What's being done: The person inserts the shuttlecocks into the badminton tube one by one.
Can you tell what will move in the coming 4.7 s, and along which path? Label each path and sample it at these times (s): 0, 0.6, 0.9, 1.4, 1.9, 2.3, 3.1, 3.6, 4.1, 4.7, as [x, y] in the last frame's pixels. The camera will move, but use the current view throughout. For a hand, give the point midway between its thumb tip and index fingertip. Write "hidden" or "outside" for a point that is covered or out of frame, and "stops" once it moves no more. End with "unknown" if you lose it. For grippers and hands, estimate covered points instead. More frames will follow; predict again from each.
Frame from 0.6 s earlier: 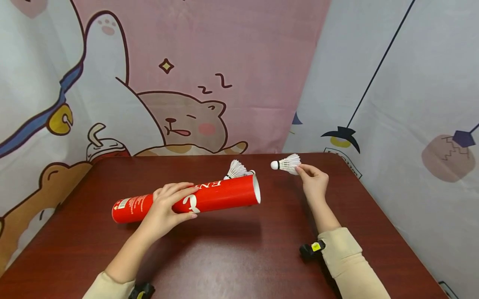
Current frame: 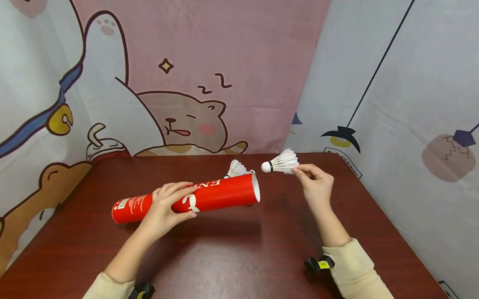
red badminton tube: [187, 200] [186, 200] [186, 200] [185, 199] [185, 199] hidden hidden [184, 200] [181, 197] [175, 193]
white shuttlecock: [281, 164] [272, 171] [264, 177] [257, 182] [256, 185] [255, 186] hidden hidden hidden hidden
right hand: [301, 169] [293, 179] [284, 185] [270, 195] [266, 196] [262, 197] [253, 197] [254, 195] [261, 184] [267, 177]

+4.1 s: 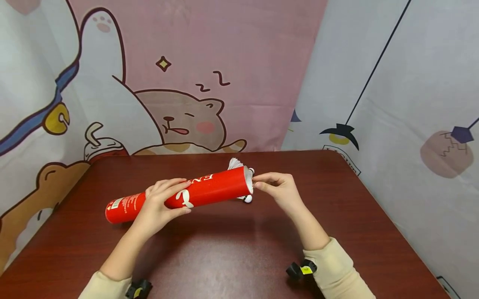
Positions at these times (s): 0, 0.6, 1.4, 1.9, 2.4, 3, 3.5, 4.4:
red badminton tube: [180, 196] [174, 192] [164, 191] stops
white shuttlecock: hidden [247, 177] [247, 177] [244, 178] [245, 177] [246, 177] [254, 179] [257, 174]
left hand: [195, 198] [188, 195] [179, 191] stops
right hand: [260, 183] [266, 176] [261, 174] [256, 175] [255, 177] [260, 175] [268, 173] [273, 168]

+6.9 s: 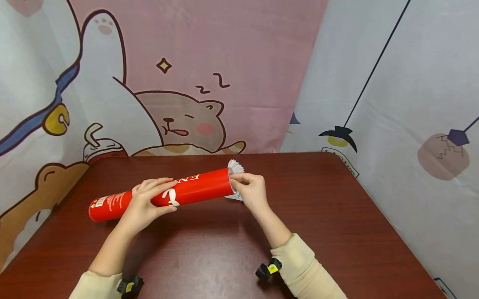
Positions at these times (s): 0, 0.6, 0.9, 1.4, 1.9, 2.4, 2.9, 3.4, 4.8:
right hand: [235, 180] [236, 183] [236, 183] [243, 176] [251, 168] [251, 165] [249, 167] [247, 170] [259, 168]

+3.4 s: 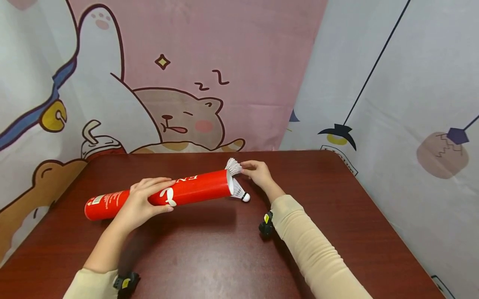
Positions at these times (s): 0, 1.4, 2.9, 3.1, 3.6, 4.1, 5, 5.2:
white shuttlecock: [233, 167] [242, 165] [238, 179] [235, 180] [234, 181] [234, 181] hidden hidden
right hand: [246, 168] [258, 167] [253, 187] [248, 189] [242, 191] [240, 190] [237, 194] [237, 195]

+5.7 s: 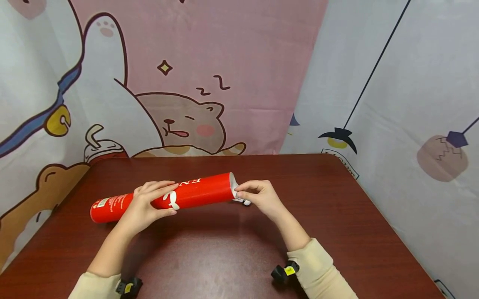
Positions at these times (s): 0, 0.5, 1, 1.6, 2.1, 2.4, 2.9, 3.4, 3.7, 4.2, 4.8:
red badminton tube: [163, 199] [160, 196] [156, 194] [153, 196] stops
left hand: [181, 200] [177, 198] [172, 195] stops
right hand: [241, 193] [249, 188] [253, 185] [253, 182] [247, 181] [244, 182] [240, 184] [244, 186] [248, 188] [256, 195] [260, 196]

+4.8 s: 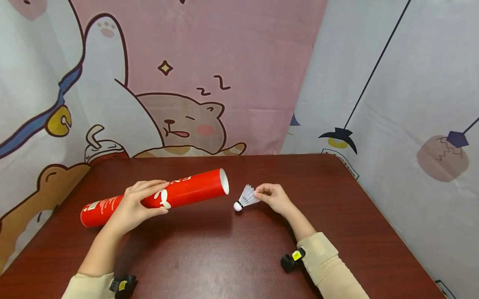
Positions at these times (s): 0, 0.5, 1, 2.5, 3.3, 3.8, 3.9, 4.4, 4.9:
white shuttlecock: [247, 198] [250, 187] [254, 178] [233, 183] [229, 184] [228, 185] [228, 184] hidden hidden
right hand: [260, 196] [265, 188] [270, 180] [247, 188] [238, 192] [234, 195] stops

